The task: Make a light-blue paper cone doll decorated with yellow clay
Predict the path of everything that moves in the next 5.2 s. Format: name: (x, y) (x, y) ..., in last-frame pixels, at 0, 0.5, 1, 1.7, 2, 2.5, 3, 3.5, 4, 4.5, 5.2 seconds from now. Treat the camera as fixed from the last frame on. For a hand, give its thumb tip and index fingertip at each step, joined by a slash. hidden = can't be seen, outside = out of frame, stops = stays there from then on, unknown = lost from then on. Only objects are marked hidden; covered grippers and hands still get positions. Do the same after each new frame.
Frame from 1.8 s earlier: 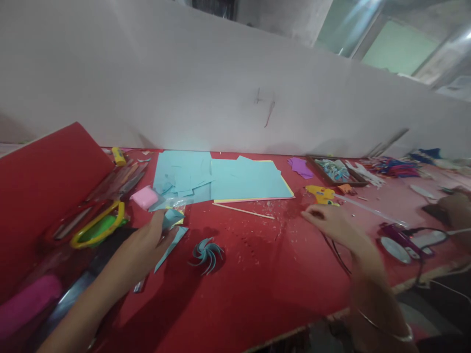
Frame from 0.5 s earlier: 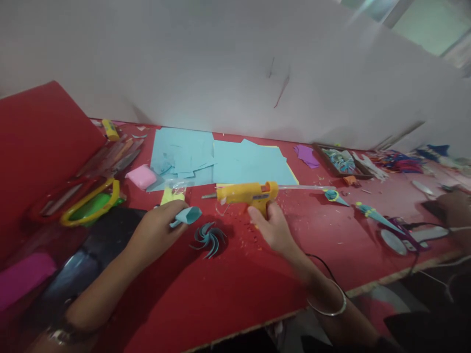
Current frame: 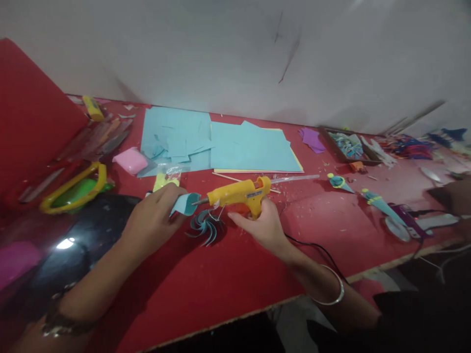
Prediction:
light-blue paper cone: (185, 205) (189, 209) (189, 209) (188, 206) (189, 207) (190, 207) (191, 206) (196, 204) (199, 208) (197, 206) (188, 215)
left hand: (182, 204)/(188, 204) (182, 208)/(187, 202) (181, 211)/(185, 204) (177, 209)/(181, 203) (179, 210)/(181, 205) (180, 210)/(180, 206) (184, 210)/(182, 206) (189, 210)/(191, 202) (202, 214)/(191, 209) (196, 211)/(192, 212) (181, 213)/(180, 208)
right hand: (229, 214)/(240, 212) (233, 217)/(241, 218) (239, 215)/(237, 211) (248, 210)/(243, 207) (251, 208)/(246, 205) (254, 206)/(249, 203) (245, 203)/(248, 194) (246, 202)/(250, 195) (247, 202)/(250, 194) (246, 205)/(247, 200) (239, 215)/(239, 208)

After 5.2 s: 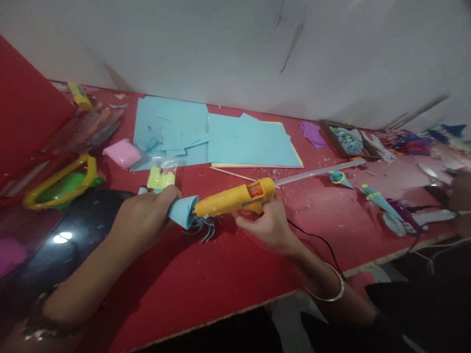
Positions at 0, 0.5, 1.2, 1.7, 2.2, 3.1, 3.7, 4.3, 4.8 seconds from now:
yellow hot glue gun: (240, 197) (237, 198) (246, 189) (252, 185) (323, 155) (332, 172) stops
light-blue paper cone: (183, 211) (183, 213) (182, 212) (182, 207) (178, 196) (168, 186) (165, 184) (173, 187) (187, 200)
left hand: (175, 209)/(175, 203) (164, 210)/(170, 204) (169, 210)/(171, 204) (170, 210)/(170, 201) (177, 203)/(171, 195) (182, 195)/(165, 197) (179, 193)/(164, 194) (176, 197)/(164, 194) (180, 209)/(178, 202)
right hand: (236, 211)/(236, 204) (240, 213)/(235, 204) (252, 204)/(246, 200) (255, 196)/(251, 190) (312, 168)/(322, 159) (327, 185)/(333, 187) (237, 235)/(222, 192) (202, 224)/(197, 225) (220, 214)/(215, 212)

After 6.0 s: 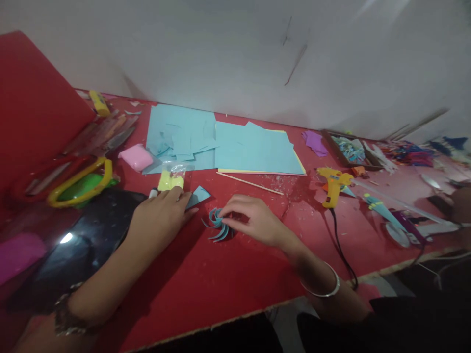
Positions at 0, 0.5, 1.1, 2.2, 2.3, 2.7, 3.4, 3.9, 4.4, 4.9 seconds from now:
light-blue paper swirl: (218, 224) (218, 224) (221, 225) (211, 232) (212, 232) (209, 237) (206, 229) (210, 227) (210, 233) (211, 234)
left hand: (192, 207)/(185, 201) (192, 205)/(190, 201) (198, 208)/(194, 207) (217, 239)/(225, 210) (215, 239)/(225, 215) (216, 244)/(220, 237) (215, 234)/(220, 215) (210, 230)/(215, 207) (207, 230)/(220, 201) (211, 238)/(224, 198)
right hand: (222, 221)/(219, 222) (222, 220)/(219, 223) (230, 213)/(228, 214) (224, 223)/(222, 225) (224, 223)/(222, 227) (222, 229)/(218, 232) (218, 233)/(216, 213) (200, 244)/(207, 217) (198, 249)/(199, 222) (197, 250)/(199, 227)

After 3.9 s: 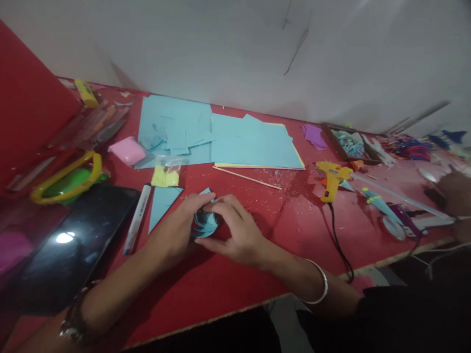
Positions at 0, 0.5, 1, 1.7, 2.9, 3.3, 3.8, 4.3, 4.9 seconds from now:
light-blue paper swirl: (205, 224) (205, 229) (206, 231) (210, 231) (211, 228) (211, 233) (226, 209) (234, 199) (244, 188)
left hand: (206, 226)/(211, 203) (203, 226)/(216, 197) (207, 234)/(220, 193) (215, 239)/(224, 198) (210, 233)/(219, 192) (212, 235)/(223, 198) (212, 225)/(214, 190) (203, 206)/(197, 194) (196, 204)/(200, 203)
right hand: (194, 241)/(202, 213) (192, 247)/(193, 218) (192, 247)/(194, 223) (200, 241)/(197, 229) (198, 237)/(195, 221) (200, 239)/(195, 230) (215, 216)/(215, 210) (222, 206)/(223, 196) (241, 186)/(240, 181)

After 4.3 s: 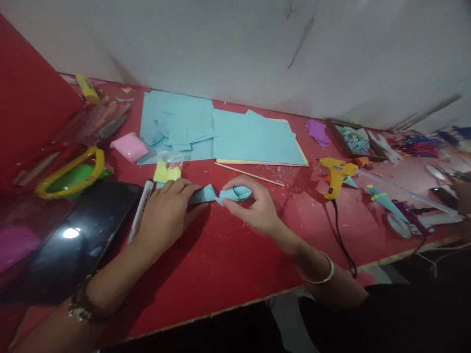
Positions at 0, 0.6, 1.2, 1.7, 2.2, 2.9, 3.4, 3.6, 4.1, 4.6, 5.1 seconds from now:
light-blue paper cone: (204, 195) (213, 191) (222, 202) (219, 215) (212, 223) (203, 217) (202, 218) (203, 216) (204, 215) (205, 215) (205, 210)
light-blue paper swirl: (235, 194) (246, 183) (247, 181) (245, 189) (236, 205) (227, 209) (225, 212) (225, 212) (222, 213) (222, 215) (222, 209)
left hand: (204, 202)/(199, 190) (197, 200)/(201, 199) (209, 212)/(212, 212) (219, 223)/(216, 221) (225, 236)/(216, 230) (221, 226)/(210, 228) (220, 224)/(209, 224) (218, 222)/(211, 219) (213, 220)/(213, 187) (210, 217)/(216, 196) (205, 212)/(209, 186)
right hand: (224, 201)/(224, 192) (243, 181)/(242, 176) (251, 174)/(239, 176) (250, 182)/(238, 180) (240, 202)/(230, 197) (216, 219)/(219, 208) (216, 219)/(215, 212) (219, 219)/(214, 214) (218, 222)/(214, 209) (218, 226)/(211, 209) (219, 213)/(213, 204)

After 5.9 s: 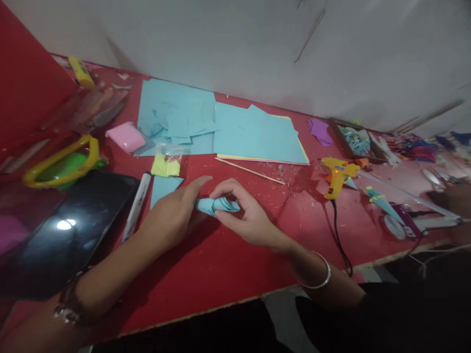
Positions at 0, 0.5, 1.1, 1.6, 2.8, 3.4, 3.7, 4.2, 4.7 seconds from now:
light-blue paper cone: (205, 206) (203, 230) (210, 215) hidden (215, 209) (217, 209) (215, 207) (211, 203) (206, 199)
light-blue paper swirl: (224, 205) (210, 226) (216, 207) (221, 199) (224, 194) (228, 194) (227, 192) (224, 187) (223, 187)
left hand: (203, 208)/(209, 184) (208, 227)/(218, 227) (217, 219)/(217, 219) unknown
right hand: (218, 211)/(213, 201) (200, 247)/(191, 218) (204, 229)/(207, 201) (215, 217)/(210, 189) (226, 202)/(221, 189) (229, 202)/(223, 190) (224, 201)/(221, 190) (234, 194)/(233, 180) (225, 197)/(223, 199)

